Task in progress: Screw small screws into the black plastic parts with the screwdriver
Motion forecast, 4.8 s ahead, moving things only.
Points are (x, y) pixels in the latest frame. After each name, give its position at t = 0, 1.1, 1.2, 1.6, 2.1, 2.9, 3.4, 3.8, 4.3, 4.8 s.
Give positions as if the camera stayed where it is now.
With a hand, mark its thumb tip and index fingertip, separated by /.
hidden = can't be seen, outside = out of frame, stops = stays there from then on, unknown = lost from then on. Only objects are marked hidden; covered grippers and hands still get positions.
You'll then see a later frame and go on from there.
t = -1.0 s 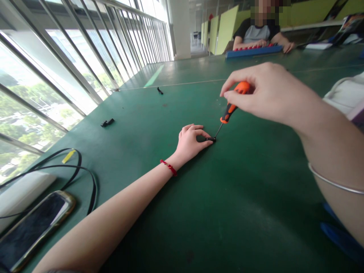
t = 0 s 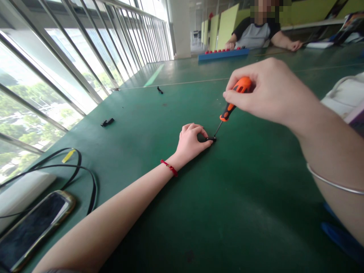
orange and black screwdriver: (231, 105) (225, 108) (225, 108) (224, 108) (224, 105) (226, 108) stops
right hand: (227, 97)/(231, 101) (217, 94)/(227, 106) (221, 98)/(225, 102) (222, 101)/(223, 96) (220, 105)/(223, 92) (215, 98)/(223, 101) (222, 105)/(218, 91) (215, 104)/(219, 96) (219, 102)/(220, 97) (213, 105)/(217, 97)

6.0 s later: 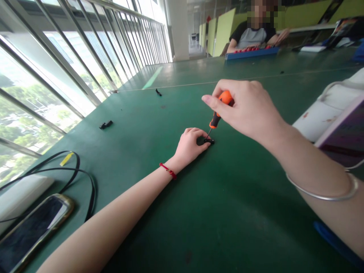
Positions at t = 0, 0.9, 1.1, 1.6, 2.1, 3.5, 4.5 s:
orange and black screwdriver: (218, 113) (219, 113) (221, 113) (222, 112) (222, 113) (236, 106) (222, 136)
right hand: (207, 99)/(215, 103) (212, 107)/(214, 96) (212, 101)/(218, 107) (211, 104)/(219, 103) (216, 107)/(218, 99) (224, 109)/(223, 118) (217, 144)/(216, 142)

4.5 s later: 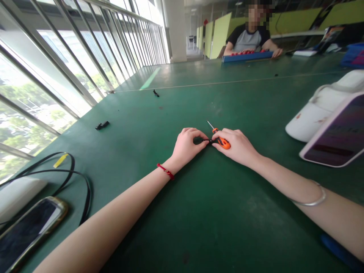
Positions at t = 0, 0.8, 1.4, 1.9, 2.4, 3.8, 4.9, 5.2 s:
orange and black screwdriver: (219, 136) (219, 137) (218, 138) (218, 138) (219, 137) (242, 133) (226, 137) (224, 137)
right hand: (214, 145)/(213, 142) (214, 144)/(213, 142) (214, 145)/(212, 143) (214, 145)/(213, 143) (216, 144)/(212, 139) (239, 135)/(248, 131) (219, 143)/(217, 139) (219, 145)/(216, 140)

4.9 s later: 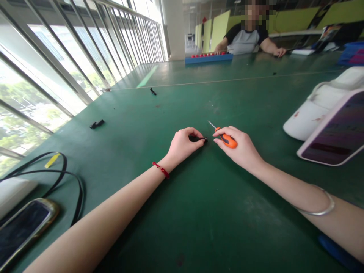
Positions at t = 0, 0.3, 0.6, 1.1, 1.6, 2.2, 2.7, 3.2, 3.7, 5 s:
orange and black screwdriver: (223, 136) (221, 136) (219, 138) (219, 140) (218, 141) (223, 136) (220, 137) (220, 138) (220, 139) (228, 133)
small black plastic part: (202, 139) (203, 139) (202, 142) (206, 144) (206, 145) (189, 139) (100, 142) (100, 143) (101, 144) (204, 139)
left hand: (204, 141)/(203, 140) (204, 140)/(203, 139) (206, 144)/(206, 143) (207, 146)/(206, 145) (206, 148)/(206, 147) (189, 145)/(189, 145) (106, 144)/(101, 148) (100, 144)/(96, 145) (101, 146)/(96, 146) (206, 141)/(208, 140)
right hand: (217, 142)/(214, 138) (216, 144)/(213, 139) (213, 145)/(210, 140) (214, 146)/(211, 144) (213, 148)/(209, 146) (218, 141)/(216, 140) (216, 143)/(214, 142) (216, 145)/(213, 143) (216, 146)/(213, 144) (222, 136)/(220, 137)

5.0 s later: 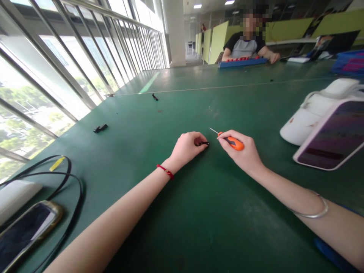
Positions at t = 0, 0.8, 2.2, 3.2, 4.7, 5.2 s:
orange and black screwdriver: (227, 139) (233, 154) (233, 151) (233, 145) (230, 140) (233, 148)
right hand: (221, 141)/(219, 142) (226, 153)/(229, 155) (221, 146)/(226, 144) (223, 148)/(235, 127) (223, 150)/(233, 132) (221, 150)/(234, 130)

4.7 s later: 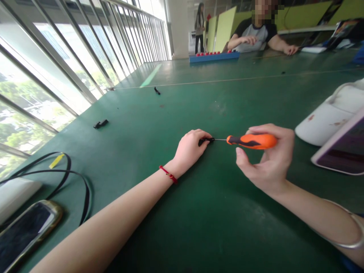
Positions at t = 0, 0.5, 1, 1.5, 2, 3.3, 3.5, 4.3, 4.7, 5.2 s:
orange and black screwdriver: (245, 140) (248, 150) (248, 155) (246, 154) (246, 151) (248, 142) (248, 154) stops
right hand: (235, 151)/(251, 132) (232, 151)/(252, 129) (230, 151)/(235, 141) (232, 150)/(235, 145) (234, 151)/(240, 139) (235, 149)/(256, 128) (231, 148)/(237, 144) (230, 151)/(234, 145) (232, 148)/(236, 144) (233, 149)/(236, 142)

